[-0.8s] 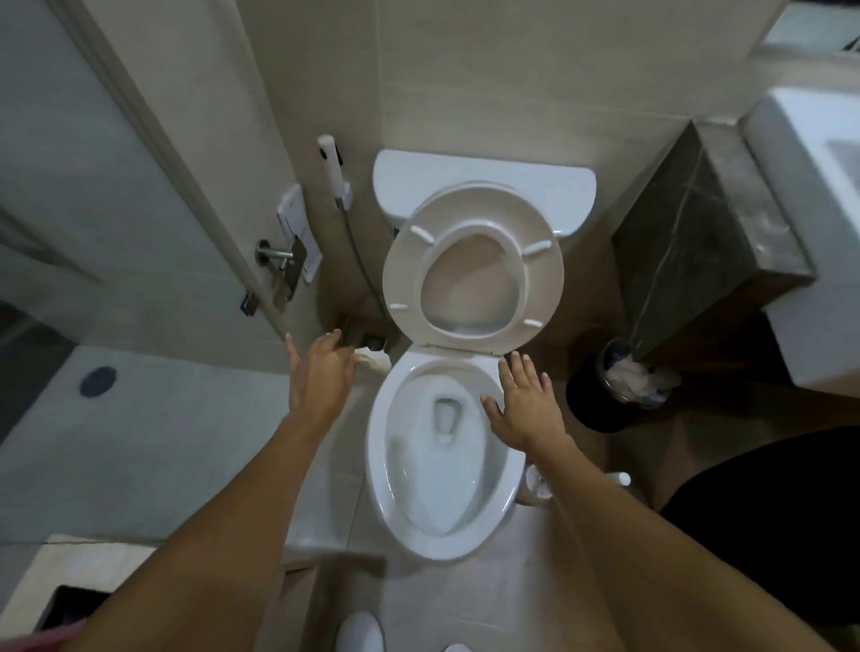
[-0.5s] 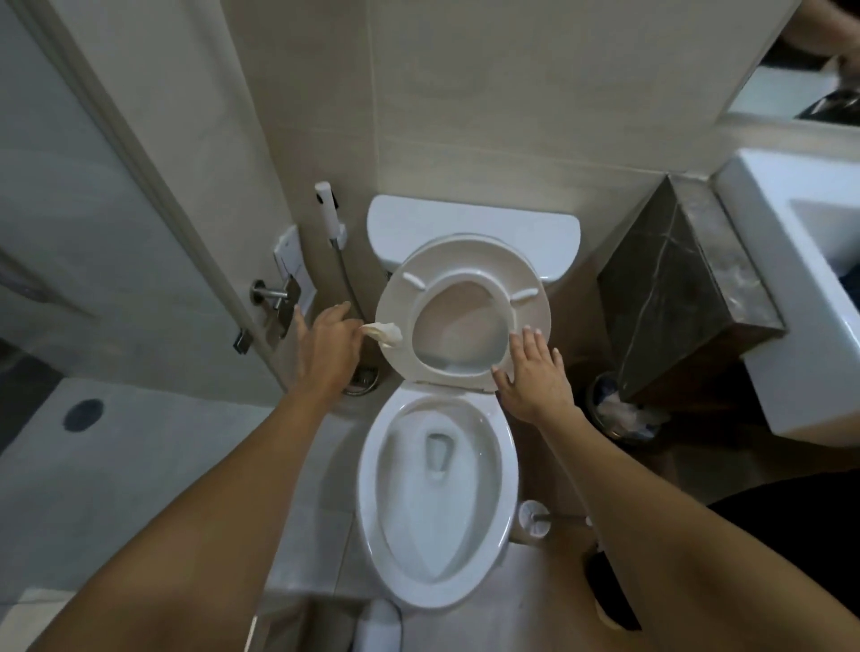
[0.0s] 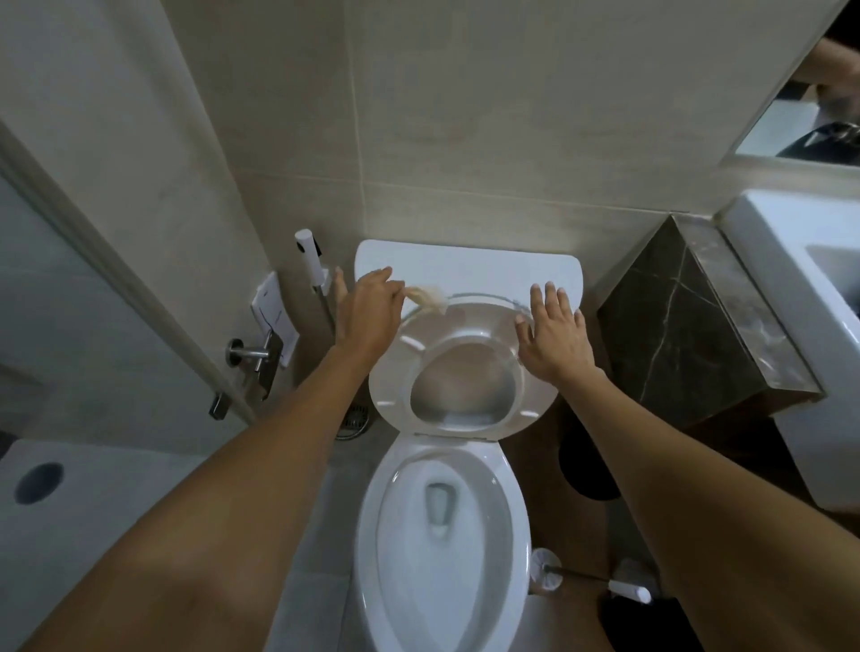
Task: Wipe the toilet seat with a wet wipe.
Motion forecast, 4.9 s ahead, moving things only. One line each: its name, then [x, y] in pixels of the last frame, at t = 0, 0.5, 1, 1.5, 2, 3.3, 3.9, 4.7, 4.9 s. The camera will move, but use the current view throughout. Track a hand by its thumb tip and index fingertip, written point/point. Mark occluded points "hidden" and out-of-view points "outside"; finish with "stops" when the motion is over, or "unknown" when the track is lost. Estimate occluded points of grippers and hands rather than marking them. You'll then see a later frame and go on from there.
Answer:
stained white wet wipe: [426, 298] [461, 286] [464, 307] [464, 403] [450, 551] outside [441, 651] outside outside
white toilet seat and lid: [464, 370] [466, 366] [465, 376] [466, 427] [461, 506] [449, 543] stops
left hand: [398, 284]/[400, 278] [435, 284]/[439, 282] [452, 329]/[443, 307] [448, 440]/[440, 399] [442, 614]/[423, 550] outside outside/[423, 644] outside outside
right hand: [520, 316]/[538, 284] [501, 302]/[508, 285] [502, 328]/[511, 308] [508, 442]/[511, 401] [490, 606]/[496, 551] outside outside/[464, 651] outside outside

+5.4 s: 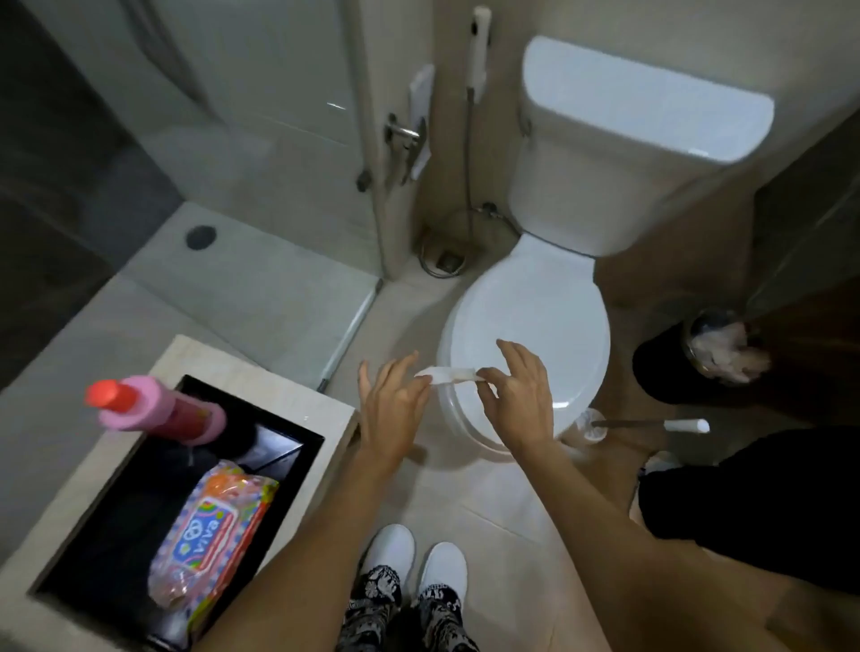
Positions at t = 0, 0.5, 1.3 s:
stained white wet wipe: [450, 375] [285, 436] [247, 447]
left hand: [425, 390]/[424, 386] [254, 453]/[263, 455] [225, 476]/[223, 460]
right hand: [485, 390]/[486, 381] [326, 451]/[321, 438] [276, 453]/[275, 435]

